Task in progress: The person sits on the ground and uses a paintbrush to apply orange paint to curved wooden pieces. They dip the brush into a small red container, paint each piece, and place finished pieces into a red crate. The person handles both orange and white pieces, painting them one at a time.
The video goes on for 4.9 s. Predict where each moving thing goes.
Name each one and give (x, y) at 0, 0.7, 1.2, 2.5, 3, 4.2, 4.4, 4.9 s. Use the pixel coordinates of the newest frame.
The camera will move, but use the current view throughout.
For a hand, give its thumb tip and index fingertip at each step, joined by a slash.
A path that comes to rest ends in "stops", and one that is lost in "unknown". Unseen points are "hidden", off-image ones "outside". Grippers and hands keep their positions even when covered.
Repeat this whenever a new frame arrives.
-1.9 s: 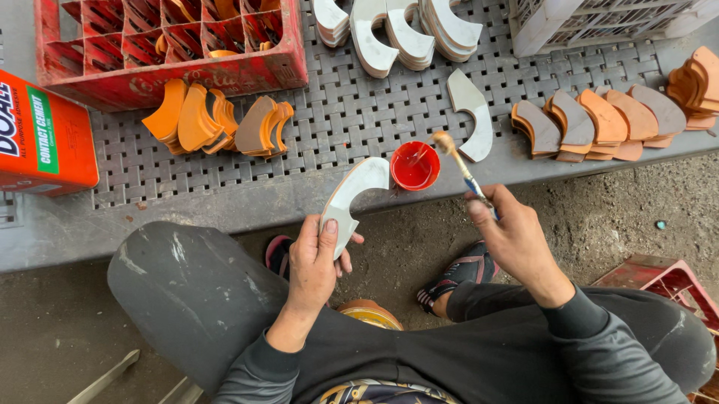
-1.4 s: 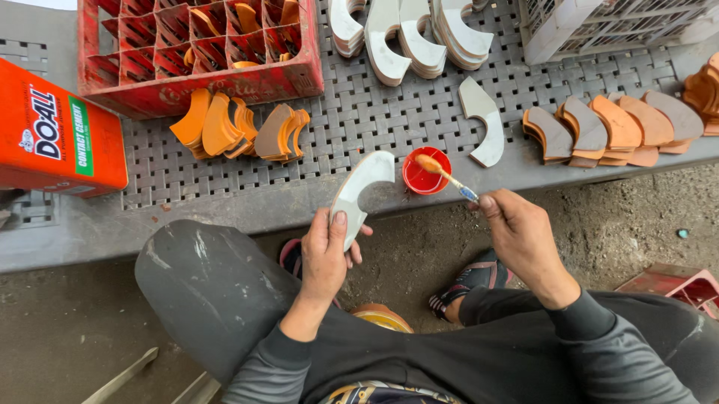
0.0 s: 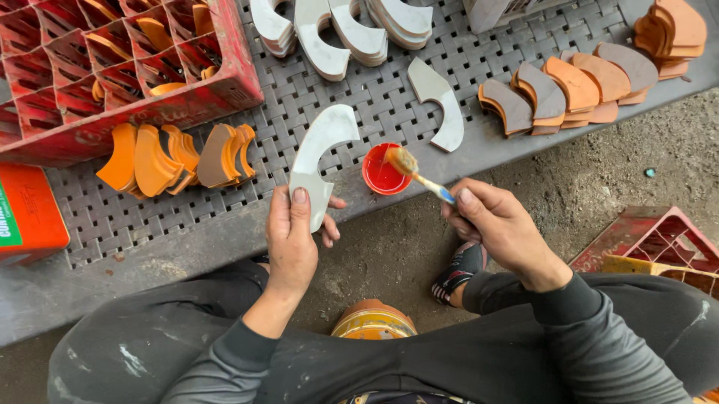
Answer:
curved grey-white cutout piece: (308, 159) (356, 179) (359, 184) (352, 183) (356, 186) (370, 192) (367, 194) (359, 189)
blue and white toothbrush: (434, 187) (422, 199) (394, 211) (415, 199) (427, 186) (392, 224) (400, 216) (453, 177)
left hand: (298, 190)/(315, 194) (346, 215)/(357, 216) (346, 219)/(358, 222) (339, 221)/(352, 224) (342, 225)/(355, 227) (352, 226)/(362, 227) (352, 225)/(362, 228) (345, 224)/(358, 224)
right hand: (463, 195)/(448, 217) (438, 220)/(437, 210) (413, 233)/(418, 226) (428, 222)/(435, 219) (435, 207)/(441, 206) (412, 236)/(420, 231) (417, 231)/(424, 229) (457, 198)/(464, 201)

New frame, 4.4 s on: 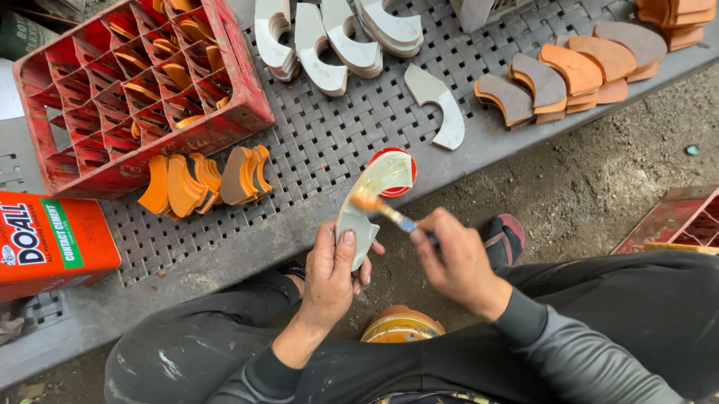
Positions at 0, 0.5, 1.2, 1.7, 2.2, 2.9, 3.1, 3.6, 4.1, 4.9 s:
blue and white toothbrush: (397, 218) (450, 174) (405, 209) (404, 206) (423, 186) (427, 189) (451, 175) (411, 223) (400, 224) (391, 244)
left hand: (348, 231)/(360, 233) (340, 231)/(356, 229) (345, 232)/(359, 225) (345, 233)/(358, 231) (343, 236)/(357, 234) (350, 241)/(361, 240) (348, 243)/(353, 228) (331, 250)/(313, 195) (334, 255)/(311, 218) (333, 259)/(315, 218)
right hand: (414, 232)/(420, 228) (455, 194)/(464, 197) (418, 229)/(424, 227) (419, 228)/(423, 225) (434, 205)/(441, 205) (433, 209)/(442, 211) (453, 194)/(460, 200) (428, 240)/(432, 235) (420, 242)/(423, 236) (408, 260)/(414, 254)

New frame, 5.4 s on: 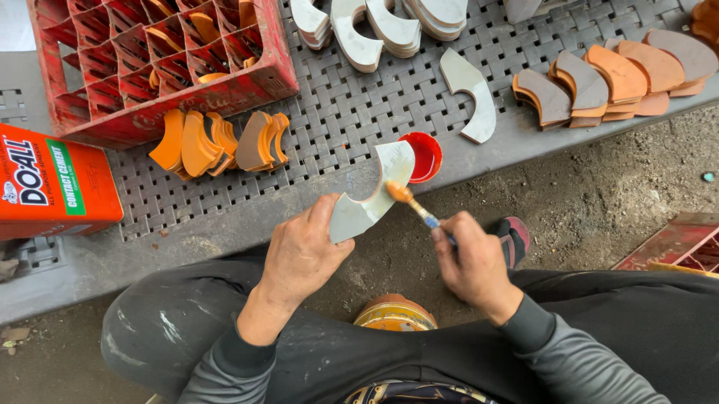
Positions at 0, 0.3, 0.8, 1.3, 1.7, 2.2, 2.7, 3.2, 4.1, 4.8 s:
curved grey-white cutout piece: (382, 199) (383, 196) (387, 201) (390, 213) (390, 214) (385, 210) (360, 192) (358, 190) (363, 192) (366, 183)
blue and white toothbrush: (424, 214) (406, 233) (422, 218) (447, 192) (430, 201) (469, 169) (456, 156) (447, 154) (474, 157) (486, 157)
left hand: (350, 238)/(339, 195) (349, 238)/(336, 195) (350, 244)/(341, 200) (344, 255)/(344, 210) (344, 253)/(343, 210) (343, 249)/(340, 205) (332, 231)/(317, 191) (331, 232)/(315, 193) (335, 232)/(319, 195) (340, 221)/(319, 183)
right hand: (436, 231)/(442, 227) (423, 251)/(428, 246) (437, 234)/(448, 229) (460, 209)/(467, 208) (448, 217)/(453, 214) (478, 187)/(484, 191) (478, 169)/(485, 166) (472, 166)/(487, 166) (498, 162)/(502, 170) (511, 164)/(510, 169)

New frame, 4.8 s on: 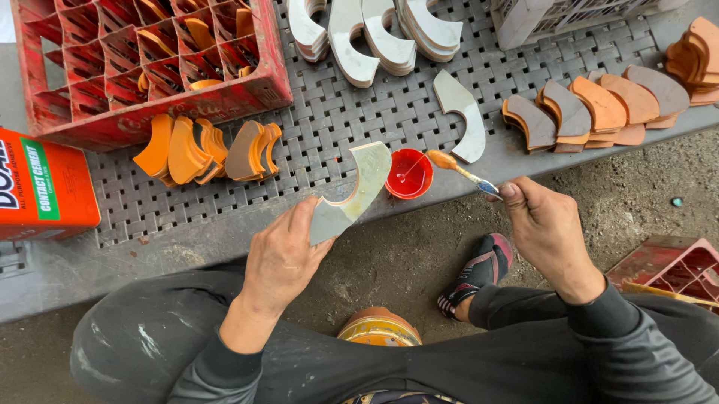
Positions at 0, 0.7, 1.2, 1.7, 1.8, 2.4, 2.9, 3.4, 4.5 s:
blue and white toothbrush: (476, 180) (468, 190) (474, 174) (473, 185) (469, 189) (469, 181) (465, 179) (474, 173) (422, 228)
left hand: (333, 237)/(314, 198) (334, 237)/(315, 199) (335, 234)/(315, 198) (336, 238)/(316, 200) (336, 240)/(318, 201) (339, 239)/(319, 203) (339, 238)/(319, 204) (341, 238)/(321, 204) (348, 247)/(328, 205)
right hand: (500, 187)/(498, 192) (498, 189)/(493, 193) (495, 187)/(490, 192) (499, 188)/(495, 204) (495, 192)/(486, 204) (493, 192)/(486, 202) (480, 197)/(475, 198) (498, 190)/(480, 195) (441, 233)/(442, 237)

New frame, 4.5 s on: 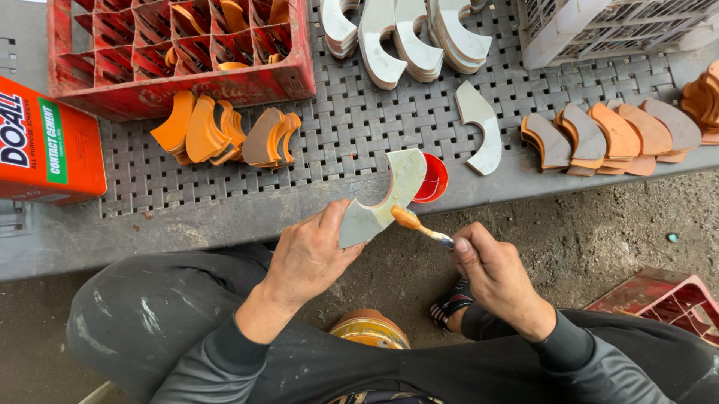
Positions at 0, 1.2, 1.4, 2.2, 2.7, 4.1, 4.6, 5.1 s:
curved grey-white cutout piece: (392, 202) (398, 218) (407, 226) (407, 221) (397, 215) (403, 219) (395, 214) (406, 224)
blue and white toothbrush: (437, 236) (452, 218) (462, 202) (476, 195) (455, 211) (473, 195) (434, 240) (475, 196)
left hand: (363, 246)/(348, 202) (364, 254)/(355, 209) (363, 263)/(360, 216) (360, 262)/(360, 215) (362, 251)/(352, 208) (360, 258)/(354, 211) (364, 251)/(353, 206) (361, 261)/(357, 213)
right hand: (456, 242)/(456, 247) (472, 223)/(477, 226) (484, 210)/(487, 212) (496, 203)/(498, 210) (475, 220)/(482, 225) (492, 203)/(492, 212) (455, 244)/(460, 249) (494, 204)/(493, 213)

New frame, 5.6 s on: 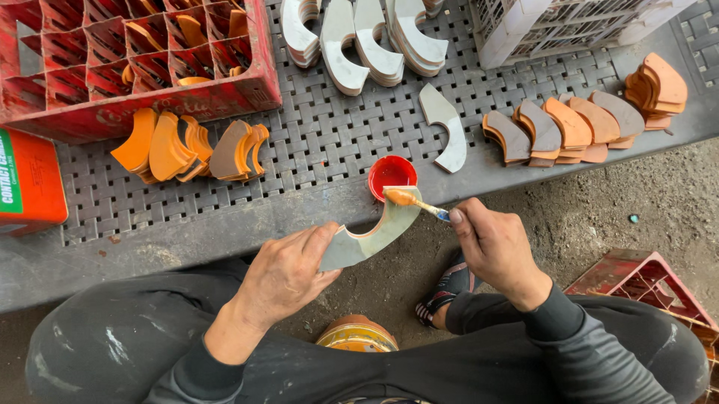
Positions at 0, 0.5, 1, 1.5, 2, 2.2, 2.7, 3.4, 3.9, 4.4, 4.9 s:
curved grey-white cutout piece: (382, 233) (379, 229) (377, 225) (321, 194) (351, 208) (352, 209) (363, 213) (362, 214) stops
blue and white toothbrush: (434, 210) (442, 217) (454, 205) (482, 186) (395, 239) (419, 207) (395, 236) (391, 244) (395, 242) (409, 233) (392, 249)
left hand: (336, 275)/(333, 225) (335, 269)/(329, 223) (337, 266)/(328, 218) (327, 245)/(337, 215) (350, 256)/(376, 253) (351, 254)/(374, 253) (356, 258)/(377, 259) (355, 259)/(375, 263) stops
right hand: (453, 214)/(460, 219) (462, 217)/(466, 228) (471, 214)/(471, 226) (498, 198)/(483, 211) (418, 244)/(419, 246) (434, 220)/(433, 225) (419, 239)/(423, 242) (409, 248)/(417, 251) (414, 247)/(419, 252) (424, 240)/(428, 245) (415, 247)/(420, 255)

